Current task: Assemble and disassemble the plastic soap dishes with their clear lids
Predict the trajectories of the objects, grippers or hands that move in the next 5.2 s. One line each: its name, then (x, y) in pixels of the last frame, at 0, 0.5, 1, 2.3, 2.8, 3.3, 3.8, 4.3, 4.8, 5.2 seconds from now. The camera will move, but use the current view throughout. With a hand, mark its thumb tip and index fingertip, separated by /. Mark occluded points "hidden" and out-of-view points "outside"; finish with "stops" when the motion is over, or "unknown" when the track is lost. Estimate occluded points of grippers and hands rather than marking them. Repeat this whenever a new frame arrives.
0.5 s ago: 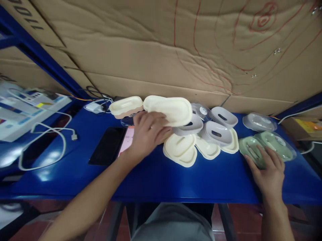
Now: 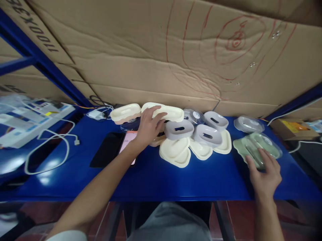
cream soap dish tray: (169, 114) (161, 114) stops
green soap dish body: (250, 151) (184, 132) (158, 119) (175, 105) (193, 107) stops
clear plastic lid: (252, 149) (187, 128) (175, 107) hidden hidden hidden hidden hidden hidden hidden
cream soap dish tray: hidden hidden hidden (158, 121) (160, 116) (169, 106) (172, 110) (175, 112) stops
green soap dish body: (267, 145) (267, 145) (267, 145) (267, 145) (267, 145) (267, 145) (267, 145) (267, 145) (248, 141) (228, 137)
clear plastic lid: (268, 143) (268, 143) (268, 143) (268, 143) (268, 143) (268, 143) (268, 143) (268, 143) (250, 139) (232, 135)
left hand: (163, 119)/(166, 116) (172, 147)/(165, 111) (159, 121)/(150, 108) (160, 122)/(152, 112) (155, 123)/(150, 108) (165, 131)/(152, 108) (169, 135)/(169, 120) (177, 145)/(180, 132) (176, 143)/(179, 133) (173, 145)/(171, 121)
right hand: (247, 156)/(260, 148) (190, 146)/(191, 129) (174, 109)/(175, 102) (176, 112)/(174, 106) (164, 124)/(162, 125) (173, 115)/(171, 115) (187, 112)/(183, 110) (236, 142)/(238, 132) unknown

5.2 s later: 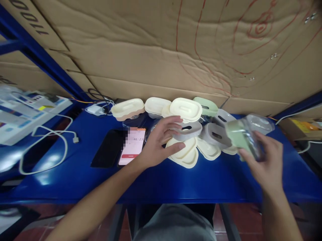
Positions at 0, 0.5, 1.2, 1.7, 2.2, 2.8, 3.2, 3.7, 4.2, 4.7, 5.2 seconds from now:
green soap dish body: (243, 138) (168, 112) (168, 110) (192, 89) (192, 96) (187, 96) stops
clear plastic lid: (248, 135) (170, 103) (176, 97) hidden hidden hidden hidden hidden hidden hidden hidden
cream soap dish tray: hidden hidden hidden (160, 111) (142, 114) (147, 118) (154, 123) (156, 123) (147, 122) stops
gray soap dish body: (261, 124) (261, 124) (261, 124) (261, 124) (261, 124) (261, 124) (252, 123) (249, 129) (235, 126) (145, 122) (154, 110)
clear plastic lid: (262, 122) (262, 122) (262, 122) (262, 122) (262, 122) (262, 122) (254, 121) (250, 127) (240, 126) (192, 94) (198, 98)
left hand: (186, 147)/(183, 119) (158, 114)/(156, 101) (165, 119)/(154, 100) (159, 112)/(149, 101) (147, 114)/(134, 102) (147, 114)/(139, 115) (153, 119)/(151, 118) (157, 119)/(155, 118) (186, 157)/(176, 112) (178, 141)/(163, 107) (175, 136)/(160, 106)
right hand: (237, 148)/(252, 131) (175, 103)/(174, 97) (169, 117)/(166, 118) (192, 97)/(189, 97) (208, 98)/(205, 91) (237, 130)/(242, 121) (244, 129)/(253, 118) (242, 134)/(251, 123) (229, 139)/(244, 115) (191, 108)/(196, 85) (178, 122)/(171, 113)

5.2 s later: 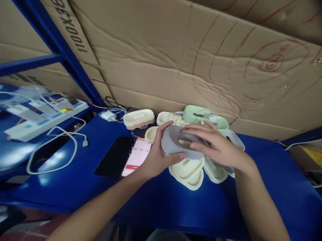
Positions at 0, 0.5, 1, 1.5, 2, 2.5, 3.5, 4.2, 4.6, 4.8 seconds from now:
gray soap dish body: (184, 142) (188, 143) (196, 149) (196, 152) (199, 155) (219, 144) (227, 133) (226, 131) stops
clear plastic lid: (211, 120) (210, 129) (232, 140) (253, 150) (251, 155) stops
cream soap dish tray: hidden hidden hidden hidden hidden (195, 158) (193, 159) (194, 164) (221, 142) (240, 139)
left hand: (187, 156)/(173, 123) (191, 160)/(176, 127) (192, 162)/(178, 128) (194, 168)/(180, 130) (195, 177)/(184, 134) (195, 182)/(185, 135) (198, 183)/(191, 144) (200, 196)/(196, 150) (195, 175)/(196, 150) (193, 169)/(196, 151)
right hand: (190, 142)/(183, 130) (206, 132)/(203, 122) (226, 143)/(230, 133) (251, 140)/(252, 139) (201, 176)/(200, 155) (226, 161)/(223, 151) (227, 144)/(226, 135) (201, 183)/(196, 169) (227, 159)/(223, 153) (235, 154)/(235, 146)

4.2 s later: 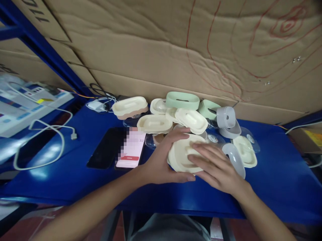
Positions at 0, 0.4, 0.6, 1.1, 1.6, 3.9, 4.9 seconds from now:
cream soap dish tray: (189, 153) (220, 129) (241, 125) (229, 128) (229, 143) stops
left hand: (196, 185)/(191, 137) (191, 164)/(192, 138) (188, 158)/(192, 139) (189, 160)/(194, 150) (183, 151)/(189, 151) outside (222, 197)/(221, 200)
right hand: (198, 172)/(191, 158) (226, 146)/(222, 140) (235, 140)/(235, 132) (225, 139)/(222, 135) (223, 141)/(223, 146) unknown

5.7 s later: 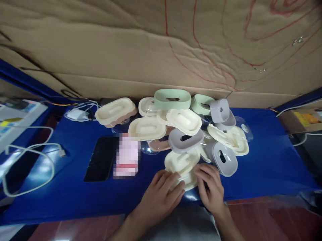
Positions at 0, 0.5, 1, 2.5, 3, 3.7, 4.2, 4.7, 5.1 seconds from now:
gray soap dish body: (186, 139) (186, 139) (186, 139) (181, 190) (183, 185) (185, 183) (188, 177) stops
cream soap dish tray: (185, 181) (180, 178) (163, 188) hidden hidden hidden hidden hidden hidden
cream soap dish tray: (182, 161) (182, 161) (184, 162) (183, 153) stops
clear plastic lid: (151, 146) (151, 146) (151, 146) (151, 146) (151, 146) (153, 145) (188, 183) (198, 181) (194, 184)
left hand: (181, 188)/(185, 184) (174, 195)/(179, 191) (154, 214)/(160, 208) (167, 206)/(175, 198) (158, 176)/(160, 167) (155, 151)/(157, 142) (163, 179)/(175, 178) (175, 190)/(186, 191) (183, 205)/(186, 205)
right hand: (199, 177)/(192, 172) (190, 176)/(182, 171) (191, 176)/(183, 170) (195, 204)/(184, 199) (192, 200)/(186, 192) (193, 197)/(187, 189) (196, 192)/(198, 188) (202, 200)/(213, 175) (205, 203)/(207, 177)

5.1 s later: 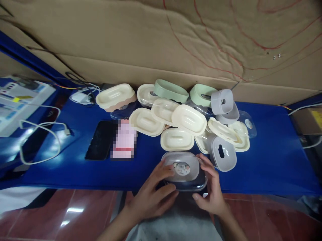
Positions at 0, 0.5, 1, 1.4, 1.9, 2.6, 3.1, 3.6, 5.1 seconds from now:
gray soap dish body: (180, 166) (178, 168) (175, 172) (182, 178) (277, 159) (275, 159) stops
cream soap dish tray: (177, 139) (177, 139) (177, 139) (177, 139) (177, 139) (180, 170) hidden hidden hidden
gray soap dish body: (223, 153) (223, 153) (223, 153) (223, 153) (223, 153) (211, 154) (176, 164) (172, 163) (173, 162)
clear plastic lid: (185, 173) (178, 165) (175, 170) (182, 176) (281, 158) stops
clear plastic lid: hidden hidden hidden hidden (206, 140) (206, 140) (206, 140) (206, 140) (191, 152)
left hand: (172, 190)/(175, 190) (168, 179)/(171, 171) (164, 182)/(167, 173) (168, 190)/(166, 172) (175, 170)/(181, 157) (168, 178)/(175, 172) (165, 176)/(172, 171) (163, 177)/(169, 173) (164, 175)/(168, 166)
right hand: (194, 191)/(200, 167) (186, 182)/(183, 165) (185, 181)/(180, 170) (195, 184)/(191, 177) (263, 161)/(293, 160) (209, 174)/(207, 166) (188, 184)/(178, 176) (184, 181)/(175, 174) (192, 167)/(189, 161)

